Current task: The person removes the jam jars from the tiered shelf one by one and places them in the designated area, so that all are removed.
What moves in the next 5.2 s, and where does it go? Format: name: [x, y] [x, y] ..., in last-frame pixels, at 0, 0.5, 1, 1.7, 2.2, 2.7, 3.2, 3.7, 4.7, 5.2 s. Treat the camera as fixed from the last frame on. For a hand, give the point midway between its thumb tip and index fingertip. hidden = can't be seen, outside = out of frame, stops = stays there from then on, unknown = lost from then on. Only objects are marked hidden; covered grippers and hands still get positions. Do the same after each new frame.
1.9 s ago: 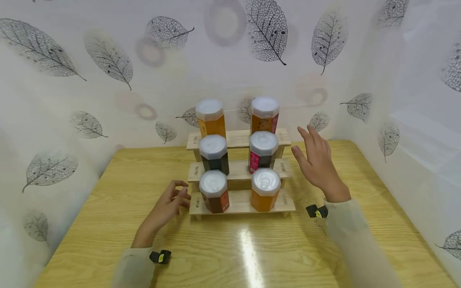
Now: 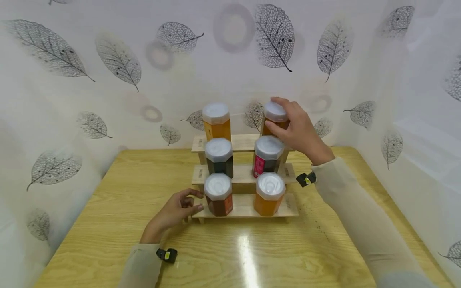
amber jam jar with white lid: [274, 120] [297, 123] [322, 129] [338, 146] [335, 158] [330, 164] [333, 169] [330, 170] [325, 172] [319, 168]
right hand: [269, 111] [295, 107] [321, 114] [339, 133] [337, 146] [331, 153] [334, 158] [333, 159] [335, 155] [340, 146]

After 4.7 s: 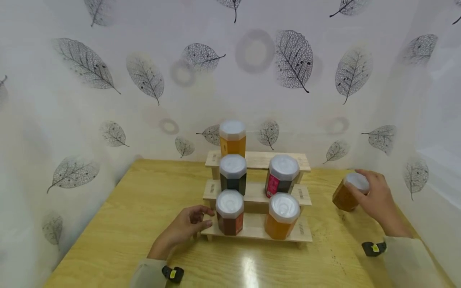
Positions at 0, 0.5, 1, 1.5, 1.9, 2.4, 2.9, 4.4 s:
right hand: [353, 177] [359, 167] [349, 155] [325, 141] [301, 132] [280, 127] [253, 129] [222, 127]

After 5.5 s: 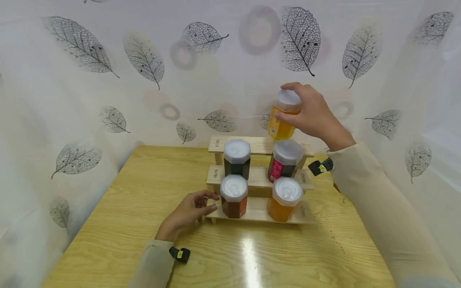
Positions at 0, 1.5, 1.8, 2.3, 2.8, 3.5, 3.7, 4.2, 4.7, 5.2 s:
yellow jam jar with white lid: [285, 115] [330, 140] [328, 152] [325, 163] [324, 169] [323, 173] [322, 172] [320, 170] [325, 167] [325, 167]
right hand: [279, 101] [328, 126] [328, 139] [322, 152] [321, 156] [319, 161] [319, 161] [319, 161] [326, 154] [314, 150]

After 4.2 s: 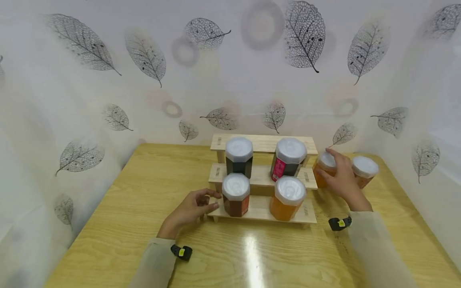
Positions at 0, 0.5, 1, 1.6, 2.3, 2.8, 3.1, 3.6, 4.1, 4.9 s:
dark jam jar with pink label: [288, 159] [288, 159] [288, 159] [288, 159] [287, 161] [288, 160] [293, 159] [310, 160] [324, 164] [354, 174]
right hand: [323, 159] [330, 152] [318, 148] [307, 148] [282, 156] [283, 154] [288, 152] [309, 151] [323, 156] [356, 166]

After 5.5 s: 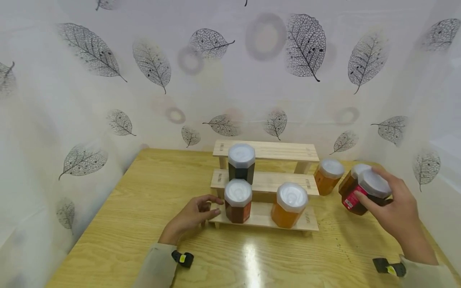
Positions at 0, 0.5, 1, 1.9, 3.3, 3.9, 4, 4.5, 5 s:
dark jam jar with pink label: [365, 192] [367, 199] [364, 201] [363, 203] stops
right hand: [367, 184] [367, 192] [364, 193] [363, 195] [347, 176] [308, 160] [301, 159] [271, 156] [246, 151]

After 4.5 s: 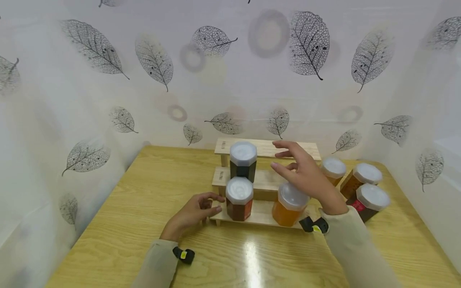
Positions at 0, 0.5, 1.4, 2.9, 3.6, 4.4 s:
dark green jam jar with white lid: [243, 162] [243, 162] [244, 162] [287, 160] [307, 163] [340, 172]
right hand: [273, 155] [248, 149] [239, 154] [285, 149] [307, 152] [343, 161]

